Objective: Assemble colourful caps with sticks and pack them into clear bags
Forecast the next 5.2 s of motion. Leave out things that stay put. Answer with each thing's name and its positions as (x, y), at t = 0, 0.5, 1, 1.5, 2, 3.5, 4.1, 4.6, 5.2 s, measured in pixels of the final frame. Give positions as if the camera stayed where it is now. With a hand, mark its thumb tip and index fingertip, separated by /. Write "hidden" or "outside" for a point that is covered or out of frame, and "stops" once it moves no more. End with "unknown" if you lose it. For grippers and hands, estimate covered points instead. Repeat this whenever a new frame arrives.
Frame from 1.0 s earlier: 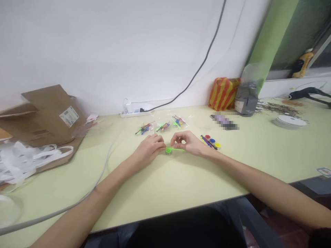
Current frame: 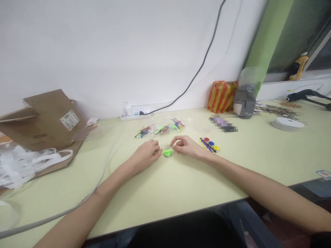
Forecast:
green cap: (168, 154) (168, 154) (168, 154) (168, 154) (167, 155) (165, 156) (166, 145) (162, 145) (162, 145)
green stick: (168, 151) (168, 152) (168, 152) (168, 153) (167, 153) (165, 154) (165, 145) stops
white cap: hidden hidden hidden hidden hidden (197, 147) (198, 147) (198, 147) (179, 155)
left hand: (163, 150)/(156, 158) (163, 150)/(157, 159) (163, 151)/(158, 160) (163, 152)/(158, 160) (163, 152)/(157, 160) (163, 151)/(163, 156) (159, 144)/(159, 149) (156, 143)/(159, 141) (165, 154)/(178, 148)
right hand: (174, 149)/(171, 148) (173, 150)/(172, 148) (174, 150)/(173, 151) (175, 150)/(172, 152) (175, 150)/(172, 153) (168, 154)/(166, 155) (172, 143)/(171, 145) (200, 147)/(199, 146) (196, 145)/(196, 146)

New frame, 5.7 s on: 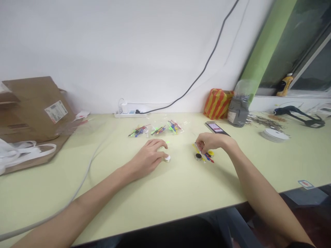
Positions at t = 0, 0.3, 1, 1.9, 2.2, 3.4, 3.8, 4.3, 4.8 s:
white stick: (202, 155) (201, 154) (200, 152) (170, 157) (166, 155) (163, 158) stops
yellow stick: (200, 154) (200, 154) (194, 150) hidden hidden hidden hidden hidden hidden
left hand: (160, 155)/(169, 160) (160, 154)/(166, 161) (159, 154)/(162, 161) (161, 153)/(158, 156) (159, 155)/(151, 162) (158, 158)/(148, 163) (159, 159)/(148, 164) (159, 157)/(148, 162) (160, 154)/(147, 158)
right hand: (205, 154)/(203, 153) (203, 154)/(202, 153) (198, 147)/(197, 148) (166, 149)/(167, 153) (162, 156)/(166, 158) (170, 156)/(168, 160) (165, 156)/(176, 160) (166, 155)/(176, 159) (166, 150)/(177, 155)

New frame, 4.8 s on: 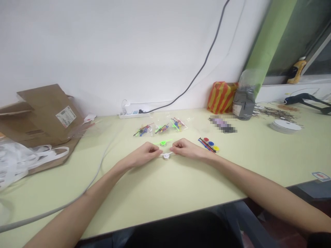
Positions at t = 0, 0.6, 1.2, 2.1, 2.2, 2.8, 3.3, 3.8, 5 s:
white cap: (166, 156) (163, 148) stops
white stick: (167, 154) (166, 146) stops
black cap: (203, 151) (203, 151) (177, 156) (174, 157) (174, 157) (170, 157) stops
black stick: (207, 144) hidden hidden (208, 143) (207, 143) (177, 149) (173, 155) (173, 148) (169, 155)
left hand: (164, 151)/(151, 156) (160, 146)/(152, 153) (167, 153)/(166, 158) (168, 157)/(176, 156) (167, 157)/(176, 156) (163, 150)/(170, 140) (165, 152)/(167, 155) (166, 152)/(158, 160) (165, 157)/(158, 165)
right hand: (169, 148)/(180, 151) (187, 135)/(190, 138) (182, 157)/(183, 156) (210, 144)/(207, 143) (210, 143)/(207, 144) (179, 149)/(180, 149) (171, 153)/(174, 154) (174, 139)/(175, 145) (169, 153)/(175, 155)

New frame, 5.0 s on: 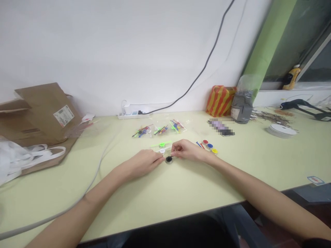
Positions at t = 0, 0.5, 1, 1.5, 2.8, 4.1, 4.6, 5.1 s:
black cap: (169, 159) (169, 159) (169, 158) (164, 157) (167, 152) hidden hidden hidden
black stick: (169, 157) (169, 158) (168, 156) (162, 158) (166, 151) stops
red cap: (205, 142) (205, 142) (205, 142) (205, 142) (204, 140) (173, 161) (168, 160) (166, 159)
red stick: (204, 147) (204, 147) (204, 147) (204, 147) (204, 147) (204, 147) (206, 151) (200, 141)
left hand: (164, 159)/(157, 167) (164, 161)/(159, 167) (164, 161)/(156, 169) (163, 160)/(153, 164) (163, 153)/(167, 146) (172, 162)/(174, 162) (170, 159)/(170, 163) (168, 157)/(170, 159)
right hand: (169, 155)/(174, 157) (171, 157)/(175, 158) (170, 153)/(173, 156) (168, 156)/(170, 159) (205, 139)/(203, 139) (201, 143)/(199, 143) (210, 152)/(207, 151) (203, 139)/(201, 142)

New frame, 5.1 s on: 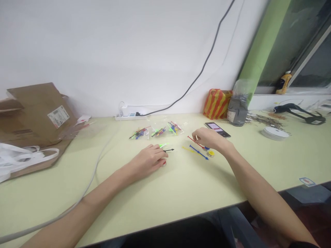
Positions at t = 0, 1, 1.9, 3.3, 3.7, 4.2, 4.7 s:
red stick: (197, 143) (163, 152) (163, 159) (162, 162) (161, 159) (166, 159) (162, 159)
left hand: (165, 160)/(167, 162) (159, 157)/(153, 165) (161, 161)/(144, 171) (161, 163)/(143, 171) (164, 159)/(156, 166) (164, 161)/(161, 162) (162, 159)/(162, 163)
right hand: (200, 141)/(198, 144) (171, 142)/(168, 152) (167, 158)/(175, 165) (166, 160)/(177, 166) (165, 161)/(169, 164) (170, 155)/(174, 158) (188, 135)/(189, 137)

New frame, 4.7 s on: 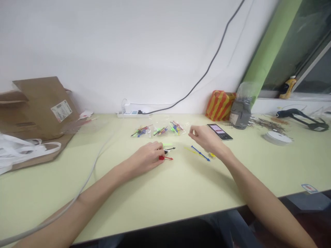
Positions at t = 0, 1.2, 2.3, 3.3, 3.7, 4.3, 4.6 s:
red cap: (162, 158) hidden (161, 147) stops
red stick: (164, 158) hidden (158, 146) stops
blue cap: (209, 149) (209, 149) (170, 160) stops
blue stick: (201, 154) hidden (197, 148) (173, 157) (167, 155) stops
left hand: (164, 158)/(163, 162) (159, 154)/(165, 156) (168, 161)/(173, 159) (162, 155)/(164, 157) (162, 155)/(163, 158) (165, 156)/(157, 163) (164, 157)/(157, 164)
right hand: (191, 135)/(192, 137) (169, 162)/(167, 158) (197, 147)/(197, 149) (167, 155)/(170, 158) (169, 156)/(174, 159) (169, 157)/(171, 162) (168, 155)/(173, 161)

